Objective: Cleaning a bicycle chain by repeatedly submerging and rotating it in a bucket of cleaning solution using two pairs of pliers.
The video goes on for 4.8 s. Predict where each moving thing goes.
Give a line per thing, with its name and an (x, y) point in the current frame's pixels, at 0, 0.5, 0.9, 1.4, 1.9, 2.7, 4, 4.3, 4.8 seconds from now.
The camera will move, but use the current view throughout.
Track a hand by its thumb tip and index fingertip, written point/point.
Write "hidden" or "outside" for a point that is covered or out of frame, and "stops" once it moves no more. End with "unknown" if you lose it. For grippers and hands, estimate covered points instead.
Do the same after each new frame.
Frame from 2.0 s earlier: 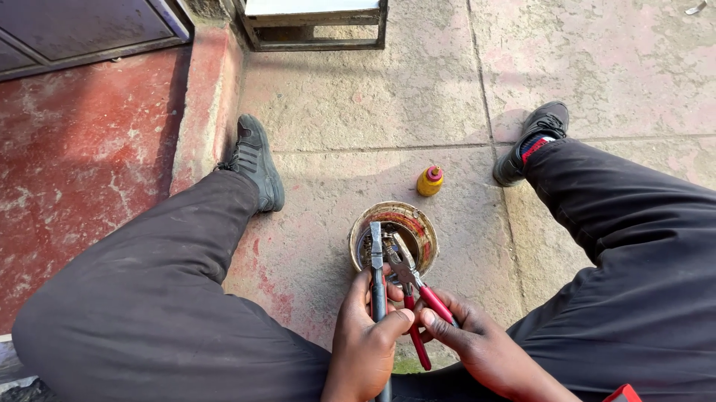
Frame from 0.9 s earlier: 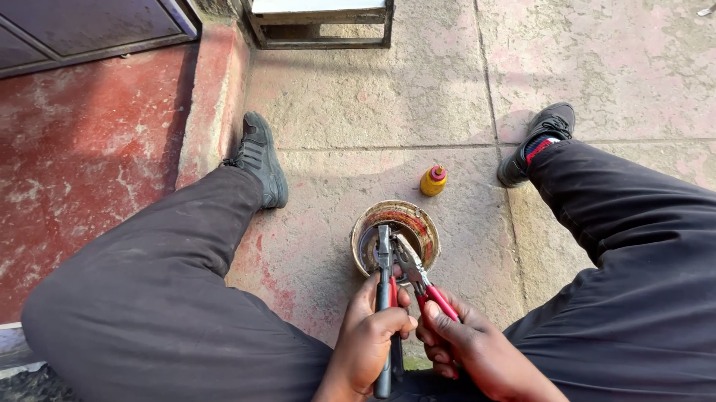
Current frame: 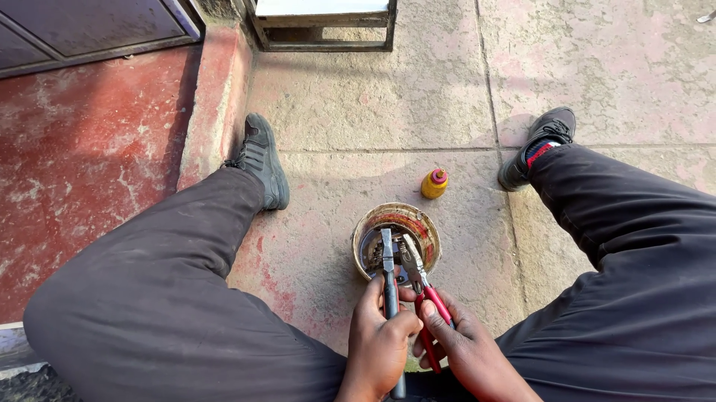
bicycle chain: (396, 242) (400, 244) (400, 241) (397, 239) (392, 238) (398, 240) (383, 249) (382, 250) (402, 242)
left hand: (412, 319)/(405, 271) (412, 326)/(416, 275) (416, 322)/(413, 274) (413, 324)/(412, 305) (412, 316)/(402, 266) (416, 327)/(414, 282) (422, 330)/(411, 308) (419, 332)/(414, 285) (423, 326)/(418, 288)
right hand: (422, 305)/(399, 296) (428, 312)/(421, 313) (428, 313)/(433, 319) (429, 314)/(436, 320) (431, 308)/(413, 307) (428, 308)/(430, 319) (424, 308)/(414, 318) (424, 308)/(435, 323) (423, 317)/(419, 307)

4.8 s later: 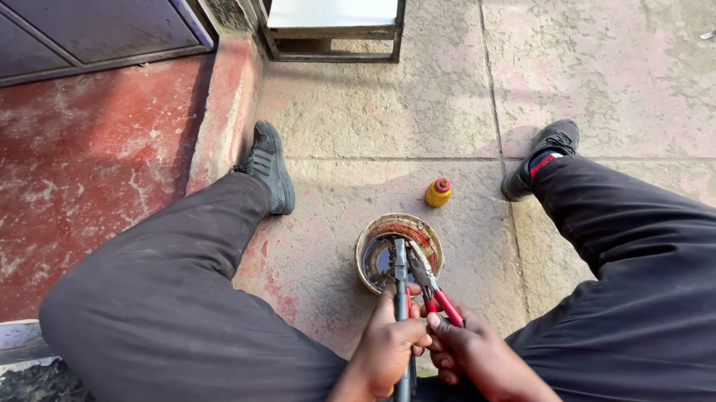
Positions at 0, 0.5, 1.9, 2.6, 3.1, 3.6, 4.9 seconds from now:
grey-handled pliers: (402, 297) (400, 293) (403, 290) (406, 295) (401, 294) (393, 289) (384, 276)
red-handled pliers: (432, 291) (431, 294) (434, 289) (440, 292) (433, 288) hidden (413, 277)
bicycle chain: (405, 248) (404, 251) (394, 253) (409, 248) (401, 250) (376, 248) (380, 224)
left hand: (424, 331)/(419, 294) (426, 321)/(411, 294) (410, 325)/(394, 293) (431, 327)/(425, 289) (428, 322)/(416, 290) (415, 319)/(407, 287) (406, 307)/(393, 272)
right hand: (424, 323)/(420, 313) (429, 322)/(423, 305) (448, 327)/(444, 297) (434, 323)/(436, 325) (428, 314)/(416, 300) (443, 350)/(439, 345) (414, 297)/(403, 303)

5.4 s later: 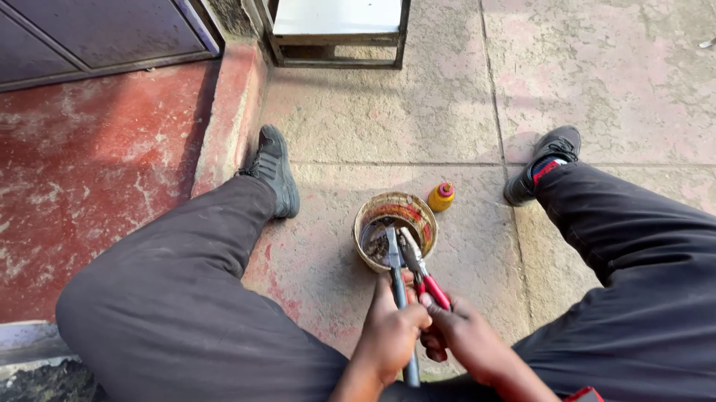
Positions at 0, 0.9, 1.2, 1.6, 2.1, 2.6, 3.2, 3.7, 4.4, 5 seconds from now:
bicycle chain: (395, 234) (380, 240) (393, 243) (391, 243) (398, 240) (390, 237) (381, 242) (386, 240) (395, 238) (394, 239)
left hand: (425, 315)/(415, 283) (406, 313)/(387, 285) (423, 318)/(413, 286) (418, 320)/(410, 289) (420, 316)/(412, 287) (415, 314)/(403, 283) (416, 314)/(407, 286) (417, 317)/(408, 287) (423, 315)/(412, 280) (419, 320)/(411, 285)
right hand: (421, 301)/(419, 314) (429, 303)/(430, 276) (422, 300)/(418, 312) (419, 300)/(413, 276) (432, 299)/(434, 268) (419, 297)/(408, 276) (423, 302)/(414, 280) (417, 302)/(404, 290) (417, 298)/(410, 310) (418, 304)/(418, 312)

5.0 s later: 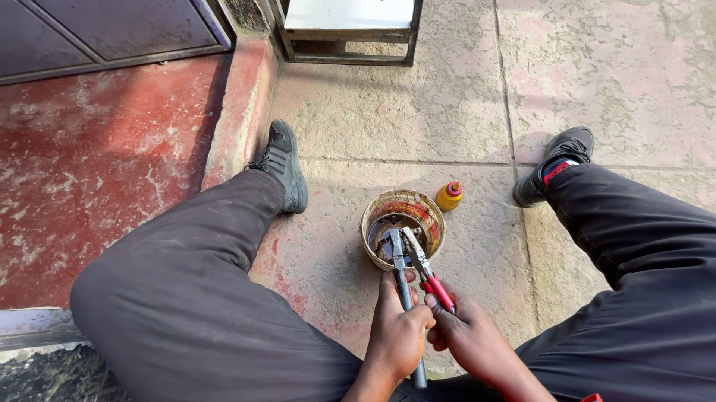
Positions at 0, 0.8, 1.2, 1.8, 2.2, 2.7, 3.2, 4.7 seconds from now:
left hand: (424, 316)/(417, 281) (427, 298)/(400, 273) (429, 314)/(419, 285) (431, 306)/(419, 283) (428, 316)/(425, 283) (433, 309)/(429, 274) (423, 295)/(419, 287) (414, 298)/(424, 283)
right hand: (423, 300)/(424, 308) (424, 301)/(435, 314) (426, 307)/(443, 318) (441, 319)/(449, 321) (436, 312)/(447, 316) (433, 303)/(444, 313) (434, 302)/(432, 300) (431, 306)/(432, 312)

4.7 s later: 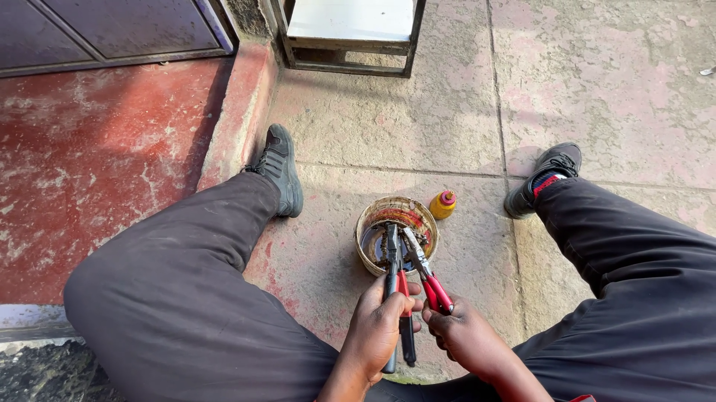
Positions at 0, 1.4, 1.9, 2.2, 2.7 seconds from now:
left hand: (408, 301)/(418, 287) (411, 311)/(405, 302) (411, 315)/(383, 280) (417, 320)/(416, 270) (415, 307)/(401, 283)
right hand: (424, 311)/(425, 317) (417, 298)/(414, 321) (411, 316)/(426, 317) (424, 303)/(420, 331) (425, 303)/(419, 297)

